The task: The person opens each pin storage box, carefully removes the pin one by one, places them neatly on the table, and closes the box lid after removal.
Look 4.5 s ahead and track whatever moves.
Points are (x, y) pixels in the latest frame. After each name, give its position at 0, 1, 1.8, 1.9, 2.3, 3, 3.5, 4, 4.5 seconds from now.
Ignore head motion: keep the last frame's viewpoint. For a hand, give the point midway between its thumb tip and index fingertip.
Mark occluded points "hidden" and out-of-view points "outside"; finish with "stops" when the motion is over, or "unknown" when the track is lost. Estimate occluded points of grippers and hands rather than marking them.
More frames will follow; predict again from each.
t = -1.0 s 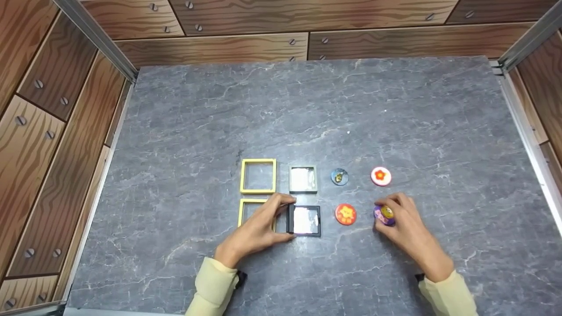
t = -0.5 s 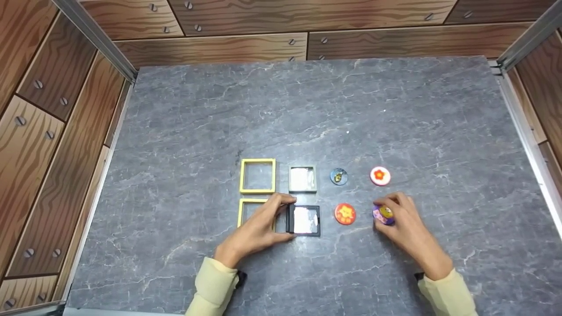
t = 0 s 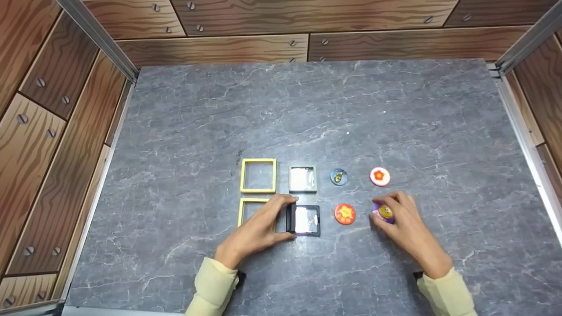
left hand: (304, 221) (306, 223) (307, 226) (308, 226) (312, 224) (314, 220) (317, 223) stops
right hand: (378, 211) (325, 206) (312, 208) (313, 208) (317, 209) (321, 210) stops

